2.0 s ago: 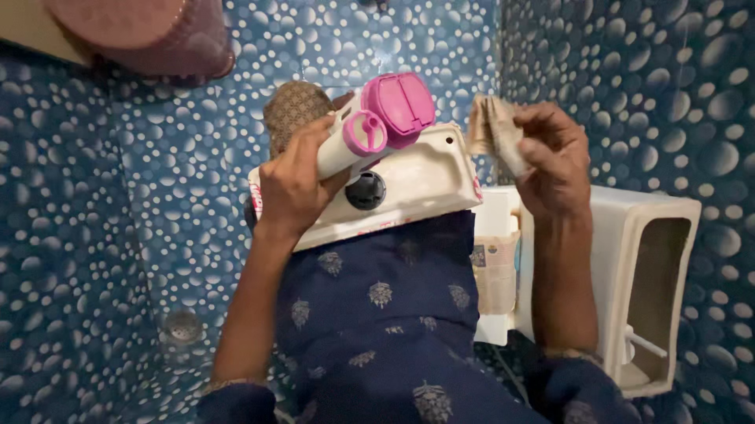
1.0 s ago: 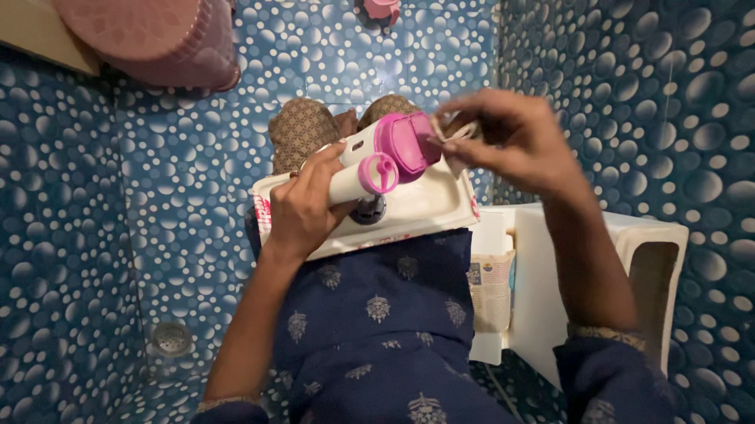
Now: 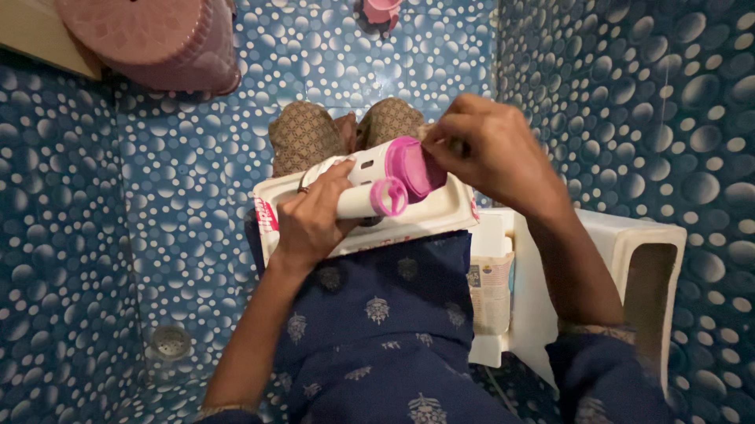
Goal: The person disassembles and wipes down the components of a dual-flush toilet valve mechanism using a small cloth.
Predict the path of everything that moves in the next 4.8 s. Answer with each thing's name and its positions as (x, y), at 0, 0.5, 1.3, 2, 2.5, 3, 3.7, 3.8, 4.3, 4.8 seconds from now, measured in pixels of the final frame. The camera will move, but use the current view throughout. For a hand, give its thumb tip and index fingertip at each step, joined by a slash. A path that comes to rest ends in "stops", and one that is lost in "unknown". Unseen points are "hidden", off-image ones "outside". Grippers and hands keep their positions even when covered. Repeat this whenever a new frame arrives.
white and pink flush valve: (373, 177) (371, 177) (379, 180) (375, 179) (370, 188) (371, 187) (365, 194) stops
small beige cloth: (429, 137) (433, 176) (426, 158) (460, 133) (435, 152) (448, 165) (388, 187) (389, 182) (389, 193) (411, 168)
left hand: (374, 205)/(346, 182) (366, 203)/(344, 180) (360, 209)/(349, 187) (370, 212)/(342, 184) (392, 221)/(361, 152) (395, 209)/(367, 156) stops
right hand: (431, 147)/(432, 138) (445, 192)/(435, 181) (423, 175)/(425, 161) (461, 144)/(464, 134) (441, 156)/(438, 125) (454, 165)/(464, 149) (402, 190)/(396, 189) (400, 188)/(396, 183) (404, 193)/(395, 186) (418, 163)/(407, 143)

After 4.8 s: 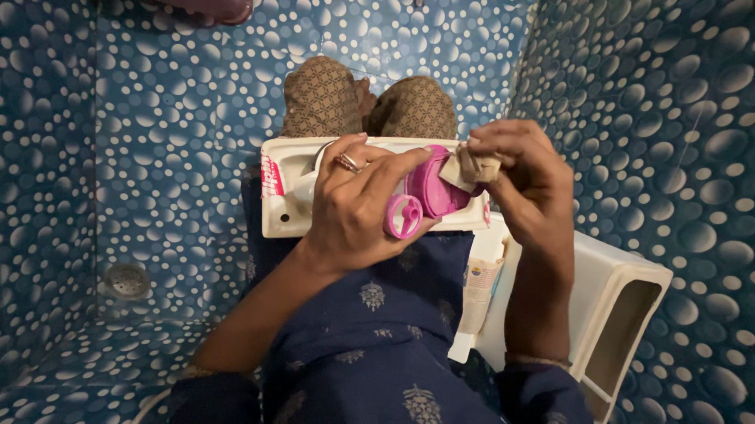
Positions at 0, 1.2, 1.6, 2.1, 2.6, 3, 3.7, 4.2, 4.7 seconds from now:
small beige cloth: (470, 168) (461, 191) (462, 189) (463, 176) (462, 184) (460, 207) (480, 193) (490, 173) (467, 189)
right hand: (478, 165)/(474, 141) (456, 201)/(468, 174) (460, 202)/(473, 173) (461, 187)/(473, 161) (457, 194)/(467, 167) (459, 221)/(459, 191) (486, 211)/(480, 185) (478, 183)/(509, 150) (463, 213)/(475, 188)

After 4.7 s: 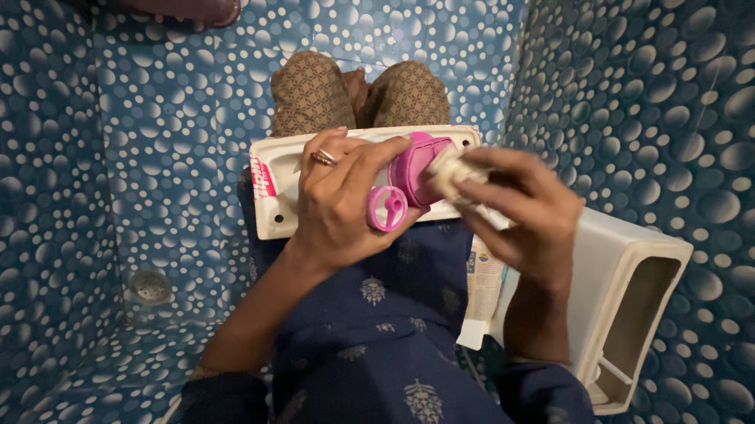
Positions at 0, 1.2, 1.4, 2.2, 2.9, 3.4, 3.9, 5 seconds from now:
small beige cloth: (452, 174) (434, 176) (432, 166) (509, 139) (497, 136) (488, 126) (479, 133) (433, 166)
left hand: (427, 204)/(403, 139) (422, 207)/(413, 148) (421, 209)/(414, 149) (431, 214)/(412, 150) (429, 212)/(409, 152) (427, 213)/(410, 155) (427, 216)/(410, 156) (422, 218)/(411, 155)
right hand: (451, 200)/(458, 173) (450, 208)/(435, 185) (440, 201)/(426, 178) (501, 172)/(500, 163) (487, 161)/(486, 145) (474, 160)/(469, 144) (469, 170)/(462, 154) (436, 180)/(437, 162)

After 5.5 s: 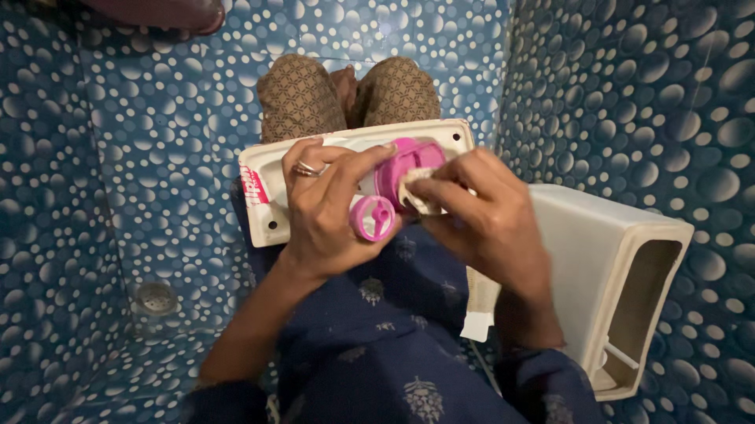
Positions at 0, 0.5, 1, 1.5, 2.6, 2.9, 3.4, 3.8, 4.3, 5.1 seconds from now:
small beige cloth: (419, 191) (420, 180) (427, 201) (472, 153) (486, 156) (483, 160) (473, 170) (464, 169) (468, 160) (446, 149)
left hand: (405, 210)/(386, 149) (414, 213)/(392, 154) stops
right hand: (424, 211)/(418, 186) (425, 203)/(424, 179) (438, 227)/(424, 204) (485, 173)/(480, 155) (501, 157)/(483, 143) (490, 164)/(485, 146) (489, 184)/(492, 175) (478, 187)/(486, 164) (507, 172)/(492, 160) (435, 177)/(435, 166)

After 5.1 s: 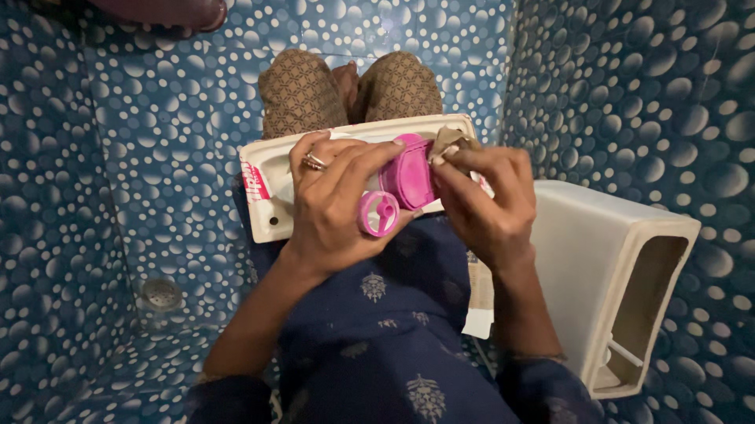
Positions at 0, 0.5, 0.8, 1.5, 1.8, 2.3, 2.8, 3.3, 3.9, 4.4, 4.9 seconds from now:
small beige cloth: (451, 145) (442, 139) (454, 141) (454, 174) (472, 150) (433, 167) (434, 155) (436, 160) (512, 117) (449, 133) (437, 153)
right hand: (439, 173)/(440, 162) (448, 184)/(428, 161) (452, 176)/(436, 151) (457, 207)/(444, 188) (469, 179)/(477, 163) (435, 213)/(419, 200) (422, 178)/(429, 170) (443, 206)/(432, 194) (480, 145)/(480, 141) (449, 167)/(449, 164) (436, 189)/(449, 176)

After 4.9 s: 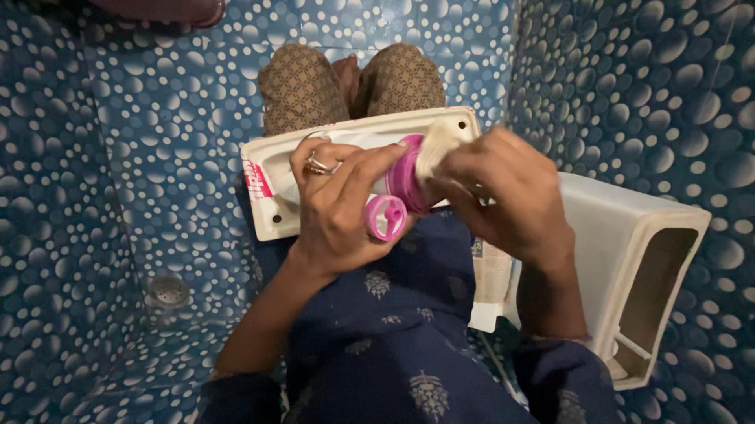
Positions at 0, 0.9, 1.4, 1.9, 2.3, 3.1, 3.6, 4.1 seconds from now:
white and pink flush valve: (394, 183) (389, 182) (386, 174) (389, 165) (390, 166) (388, 171) (382, 202) (386, 187)
small beige cloth: (440, 146) (438, 151) (453, 156) (428, 179) (427, 174) (459, 167) (407, 156) (434, 132)
left hand: (429, 211)/(400, 146) (423, 215)/(391, 146) (422, 211)/(375, 180) (402, 191)/(381, 174) (406, 192)/(380, 177) (410, 198)/(379, 178) (412, 198)/(375, 161) (418, 202)/(374, 179)
right hand: (439, 183)/(453, 169) (447, 174)/(450, 150) (474, 170)/(474, 163) (428, 217)/(411, 195) (434, 219)/(407, 193) (469, 195)/(448, 182) (398, 199)/(399, 198) (419, 192)/(423, 179)

